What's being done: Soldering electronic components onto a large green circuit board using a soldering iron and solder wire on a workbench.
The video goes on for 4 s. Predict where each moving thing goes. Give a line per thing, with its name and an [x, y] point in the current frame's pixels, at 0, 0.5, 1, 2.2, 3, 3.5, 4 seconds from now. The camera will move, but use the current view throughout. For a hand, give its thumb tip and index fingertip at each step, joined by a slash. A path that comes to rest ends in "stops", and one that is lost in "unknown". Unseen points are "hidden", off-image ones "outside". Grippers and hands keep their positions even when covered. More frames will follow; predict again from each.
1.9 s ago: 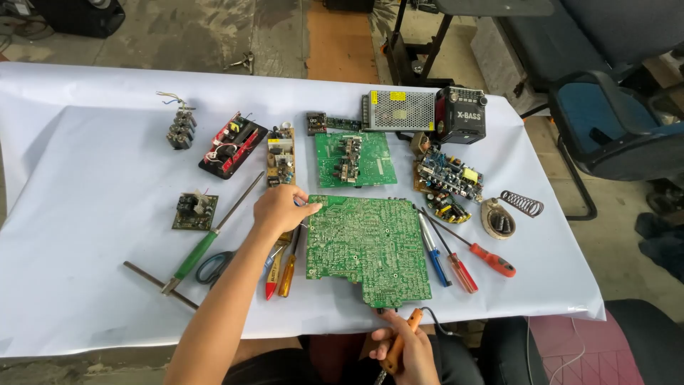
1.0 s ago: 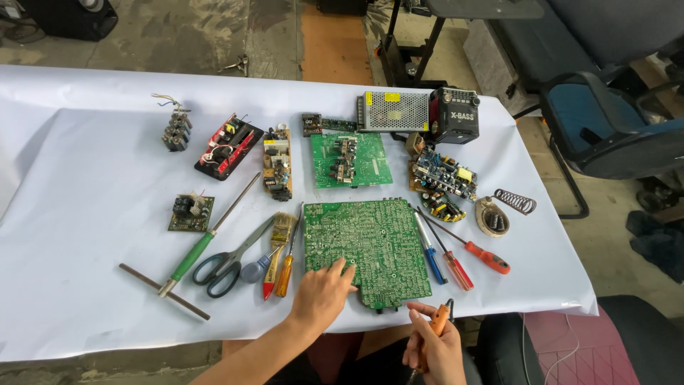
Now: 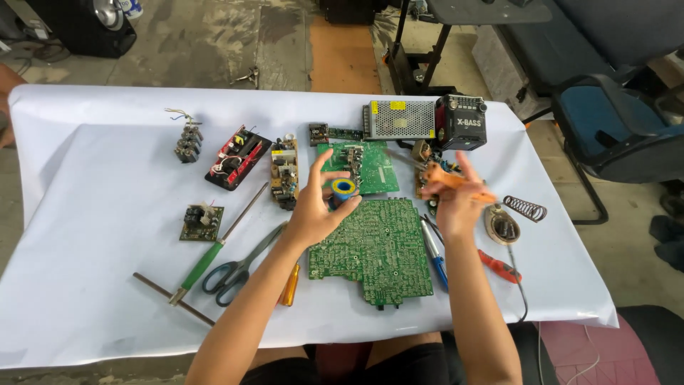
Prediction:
orange soldering iron: [447, 180] [398, 181] [383, 199] [383, 200] [397, 190] [427, 185] [419, 188]
blue and yellow solder spool: [342, 192] [354, 204] [354, 210] [341, 211] [340, 209] [341, 207] [346, 207]
left hand: [356, 201]/[328, 152] [362, 210]/[367, 180] [364, 219]/[368, 185] [350, 217]/[343, 207] [349, 215]/[342, 200] [346, 213]/[343, 198] [352, 215]/[351, 202]
right hand: [486, 184]/[457, 151] [377, 191]/[382, 179] [377, 204]/[374, 205] [377, 208]/[375, 207] [388, 197]/[386, 190] [438, 180]/[424, 180] [424, 177]/[413, 187]

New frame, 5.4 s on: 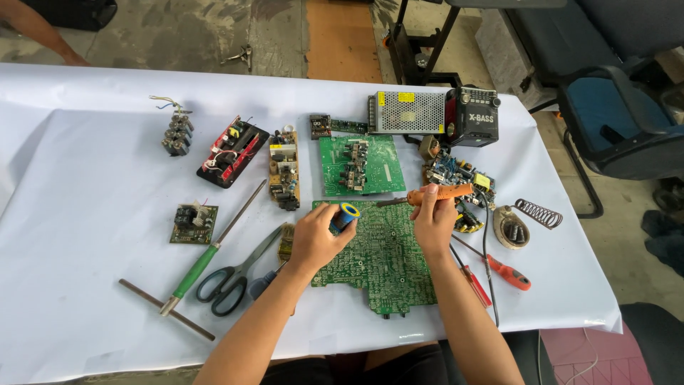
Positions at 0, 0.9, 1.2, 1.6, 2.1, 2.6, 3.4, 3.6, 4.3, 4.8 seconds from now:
orange soldering iron: [426, 195] [465, 184] [464, 251] [472, 264] [479, 261] [477, 255] [466, 267] [478, 266] [434, 185] [427, 190]
blue and silver desoldering pump: hidden [443, 263] [443, 263] [443, 263] [443, 263] [443, 263] [444, 255] [447, 255] [469, 275] [469, 275]
screwdriver with translucent red handle: [470, 278] [470, 278] [470, 278] [470, 278] [470, 278] [470, 278] [497, 286] [495, 283] [486, 274] [486, 274]
right hand: [433, 186]/[420, 193] [480, 180]/[464, 174] [435, 270]/[450, 254] [455, 276]/[461, 267] [471, 270]/[467, 257] [469, 261]/[468, 254] [451, 271]/[457, 268] [458, 269]/[466, 263] [452, 175]/[425, 180] [439, 180]/[418, 187]

